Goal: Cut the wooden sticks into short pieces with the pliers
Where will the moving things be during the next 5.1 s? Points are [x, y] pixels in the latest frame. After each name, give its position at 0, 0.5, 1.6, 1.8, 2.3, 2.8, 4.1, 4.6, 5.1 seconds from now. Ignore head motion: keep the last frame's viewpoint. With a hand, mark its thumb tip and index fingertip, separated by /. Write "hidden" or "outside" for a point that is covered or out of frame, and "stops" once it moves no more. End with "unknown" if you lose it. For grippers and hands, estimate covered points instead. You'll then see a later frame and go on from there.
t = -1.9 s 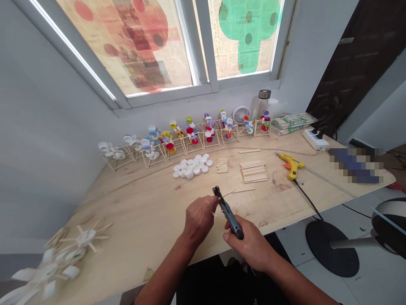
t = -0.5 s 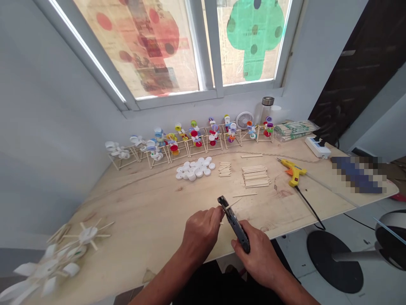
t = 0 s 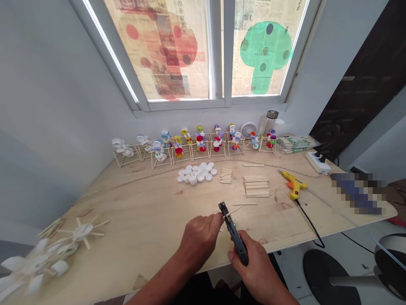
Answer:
black cutting pliers: [234, 234] [234, 232] [234, 234] [234, 235] [233, 234] [231, 234] [227, 222] [229, 223] [229, 226]
thin wooden stick: [225, 216] [225, 215] [220, 221] [220, 222] [218, 220] [218, 217] [223, 207] [223, 208] [222, 212]
left hand: [217, 222]/[219, 225] [214, 222]/[219, 227] [216, 223]/[218, 233] [216, 224]/[219, 233] [217, 222]/[218, 234] [216, 220]/[214, 233] [216, 212]/[219, 212] [212, 213]/[219, 210] [219, 216]/[220, 222]
right hand: [234, 254]/[232, 248] [235, 250]/[232, 243] [235, 248]/[231, 232] [235, 248]/[232, 233] [234, 250]/[231, 240] [232, 249]/[232, 245] [227, 240]/[230, 238] [228, 242]/[229, 238] [228, 246]/[230, 243]

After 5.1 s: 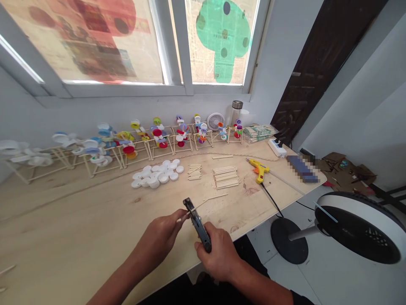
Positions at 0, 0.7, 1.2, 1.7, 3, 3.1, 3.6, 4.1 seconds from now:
thin wooden stick: [189, 213] [188, 213] [186, 217] [187, 217] [187, 208] [187, 209] [183, 217] [181, 222]
left hand: [185, 219]/[188, 224] [186, 219]/[189, 228] [183, 221]/[184, 227] [180, 223]/[182, 228] [181, 213]/[181, 220] [182, 212]/[181, 220] [176, 225]/[180, 228] [177, 226]/[182, 236]

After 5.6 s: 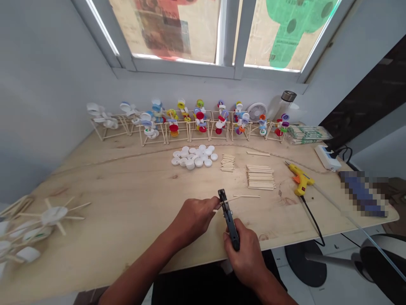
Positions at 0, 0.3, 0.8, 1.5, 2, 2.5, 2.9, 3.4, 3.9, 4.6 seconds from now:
black cutting pliers: [230, 220] [230, 220] [229, 225] [232, 231] [230, 227] [230, 224] [230, 221] [230, 223] [230, 222] [230, 220]
thin wooden stick: [221, 202] [223, 201] [222, 207] [225, 215] [225, 211] [224, 206] stops
left hand: [215, 208]/[217, 211] [217, 205]/[217, 209] [219, 212]/[218, 213] [222, 220]/[219, 228] [221, 216]/[219, 222] [217, 210]/[217, 214] [220, 210]/[219, 208] [216, 214]/[217, 215] [222, 210]/[222, 221] [220, 210]/[218, 210]
right hand: [227, 235]/[227, 237] [228, 235]/[227, 236] [229, 239]/[230, 241] [232, 249]/[231, 246] [231, 245]/[231, 243] [229, 239]/[230, 240] [230, 238]/[230, 239] [229, 242]/[229, 241] [228, 241]/[229, 239] [229, 238]/[230, 238]

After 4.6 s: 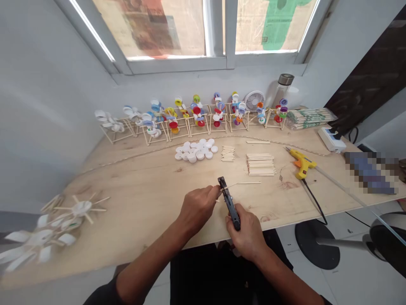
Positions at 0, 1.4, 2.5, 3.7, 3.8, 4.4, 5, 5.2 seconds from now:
left hand: [219, 195]/[218, 195] [218, 195]/[216, 200] [221, 201]/[221, 209] [218, 196]/[218, 204] [218, 198]/[217, 204] [216, 199]/[217, 208] [216, 194]/[215, 208] [215, 194]/[215, 204]
right hand: [229, 219]/[230, 220] [229, 220]/[229, 221] [230, 228]/[231, 228] [229, 222]/[230, 223] [229, 222]/[231, 223] [228, 226]/[229, 226] [227, 223]/[229, 223] [227, 222]/[228, 222]

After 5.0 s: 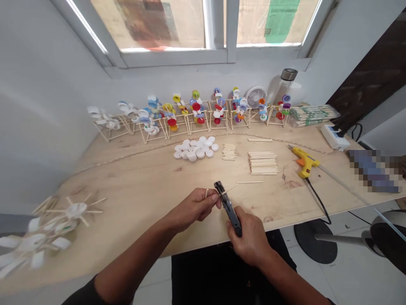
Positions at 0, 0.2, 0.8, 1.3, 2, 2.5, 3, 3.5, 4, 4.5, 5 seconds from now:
left hand: [219, 195]/[219, 209] [218, 195]/[218, 205] [217, 197]/[217, 204] [219, 193]/[218, 207] [215, 196]/[215, 200] [220, 195]/[218, 208] [219, 190]/[219, 205] [213, 198]/[216, 197] [219, 198]/[219, 207] stops

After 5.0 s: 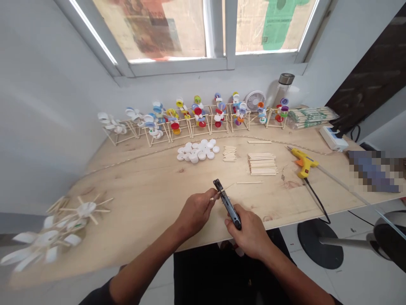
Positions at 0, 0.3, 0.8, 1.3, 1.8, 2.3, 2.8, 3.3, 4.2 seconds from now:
black cutting pliers: [228, 205] [228, 204] [228, 205] [259, 201] [271, 200] [270, 201] [271, 201] [269, 203] [268, 202]
thin wooden stick: [219, 192] [219, 190] [214, 195] [231, 193] [243, 187] [232, 162] [224, 174] [203, 168] [220, 160]
left hand: [217, 197]/[217, 203] [220, 193]/[220, 204] [214, 194]/[217, 196] [229, 196]/[230, 197] [239, 192]/[240, 190] [230, 166]/[230, 164] [224, 174]/[225, 176] [205, 165]/[212, 167] [221, 160]/[225, 159]
right hand: [229, 220]/[231, 221] [229, 220]/[231, 220] [231, 218]/[232, 218] [249, 209]/[247, 207] [263, 203]/[258, 203] [263, 205]/[258, 205] [263, 207]/[257, 205] [262, 210]/[256, 205] [260, 210]/[253, 205]

